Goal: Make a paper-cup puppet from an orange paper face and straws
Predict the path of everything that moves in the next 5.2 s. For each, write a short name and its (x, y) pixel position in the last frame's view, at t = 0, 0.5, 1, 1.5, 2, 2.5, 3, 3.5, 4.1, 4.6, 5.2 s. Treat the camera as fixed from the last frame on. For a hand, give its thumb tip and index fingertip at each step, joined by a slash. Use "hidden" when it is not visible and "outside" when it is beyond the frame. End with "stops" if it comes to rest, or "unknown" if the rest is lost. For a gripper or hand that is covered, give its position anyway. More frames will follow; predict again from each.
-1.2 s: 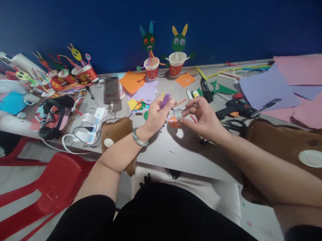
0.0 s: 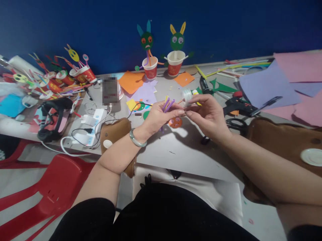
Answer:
bundle of purple and yellow straws: (167, 107) (170, 108) (170, 106) (171, 107) (172, 113) (180, 121) (180, 130) (181, 134) (184, 134) (187, 132) (186, 135)
roll of clear tape: (187, 96) (187, 94) (191, 93) (181, 113) stops
left hand: (191, 108)/(181, 110) (192, 112)/(179, 111) (185, 102)/(180, 106) (176, 98)/(175, 106) (180, 97)/(179, 101) (192, 109)/(193, 115) (197, 118)/(192, 127) (194, 119)/(193, 131) (207, 128)/(191, 132) (198, 121)/(194, 129) (204, 126)/(197, 132)
right hand: (181, 113)/(189, 104) (182, 110)/(184, 112) (184, 105)/(188, 106) unknown

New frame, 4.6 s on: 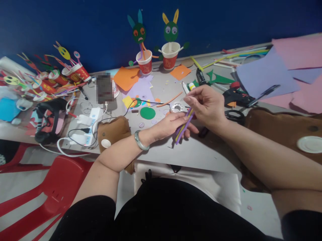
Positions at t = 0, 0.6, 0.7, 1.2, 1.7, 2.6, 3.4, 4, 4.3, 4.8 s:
bundle of purple and yellow straws: (184, 127) (183, 130) (183, 130) (179, 120) (181, 124) (185, 129) (182, 133) (177, 121) (176, 121) (175, 117)
left hand: (195, 114)/(192, 123) (200, 119)/(194, 126) (202, 121)/(193, 127) (193, 105)/(190, 114) (197, 112)/(191, 120) (198, 122)/(196, 129) (197, 119)/(193, 129) (191, 102)/(195, 111) (189, 104)/(192, 112) (188, 101)/(186, 110)
right hand: (181, 97)/(186, 99) (188, 91)/(188, 97) (185, 93)/(187, 98) (190, 91)/(186, 94) (188, 92)/(186, 92) (184, 95)/(186, 93) (180, 99)/(185, 96) (195, 97)/(190, 86) (194, 98)/(188, 87) (195, 89)/(191, 94)

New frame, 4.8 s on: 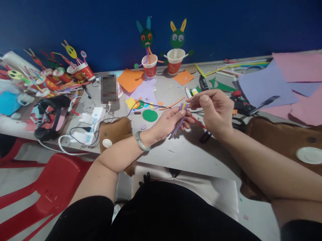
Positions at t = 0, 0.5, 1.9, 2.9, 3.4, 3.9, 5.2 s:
bundle of purple and yellow straws: (178, 120) hidden (176, 104) (180, 129) (181, 129) (184, 127) (177, 112)
left hand: (191, 106)/(189, 114) (201, 121)/(192, 131) (184, 101)/(186, 107) (202, 127)/(192, 134) (202, 129)/(192, 135) (206, 124)/(194, 132) (187, 102)/(185, 112)
right hand: (200, 95)/(195, 100) (182, 108)/(196, 119) (185, 102)/(195, 102) (186, 122)/(188, 118) (189, 125)/(190, 122) unknown

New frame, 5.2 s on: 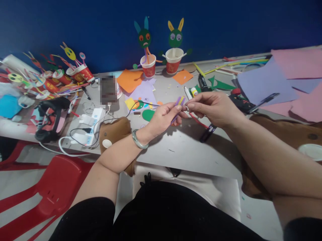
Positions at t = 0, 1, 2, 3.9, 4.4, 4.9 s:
bundle of purple and yellow straws: (177, 112) (177, 109) (182, 121) (170, 115) (172, 116) (169, 120)
left hand: (186, 101)/(184, 111) (188, 103)/(185, 113) (199, 110)/(194, 121) (177, 103)/(181, 100) (178, 106)/(178, 100) (179, 98)/(182, 100)
right hand: (183, 106)/(187, 107) (183, 107)/(183, 97) (185, 113)/(181, 106) unknown

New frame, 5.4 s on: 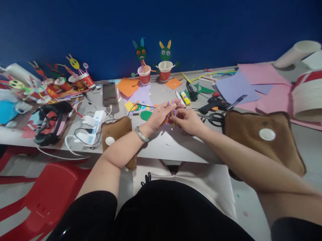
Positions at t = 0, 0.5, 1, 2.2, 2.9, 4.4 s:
bundle of purple and yellow straws: (172, 114) (171, 116) (165, 117) (168, 125) stops
roll of clear tape: (173, 111) (173, 111) (173, 111) (187, 99) (181, 110) (182, 111)
left hand: (178, 102)/(182, 101) (176, 101)/(181, 101) (169, 96)/(169, 93) (185, 121)/(180, 117) (182, 110)/(176, 108) (183, 111)/(173, 110)
right hand: (165, 117)/(172, 121) (166, 119)/(172, 125) (181, 98)/(184, 104) (185, 105)/(184, 96) (186, 107)/(184, 110) (181, 111)/(182, 113)

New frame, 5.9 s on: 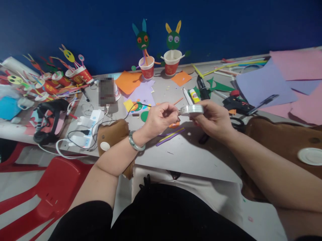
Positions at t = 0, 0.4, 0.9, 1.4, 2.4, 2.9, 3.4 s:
roll of clear tape: (192, 110) (191, 112) (193, 110) (189, 111) (209, 104) (219, 92) (209, 101)
left hand: (180, 112)/(177, 115) (179, 112)/(178, 115) (178, 109)/(175, 112) (186, 109)/(176, 116) (169, 96)/(164, 105) (164, 88)/(162, 103) (176, 96)/(169, 109)
right hand: (187, 113)/(191, 112) (192, 113)/(190, 113) (191, 112)/(193, 113) (186, 115)/(187, 111) (200, 105)/(206, 101) (209, 90)/(211, 92) (199, 97)/(194, 98)

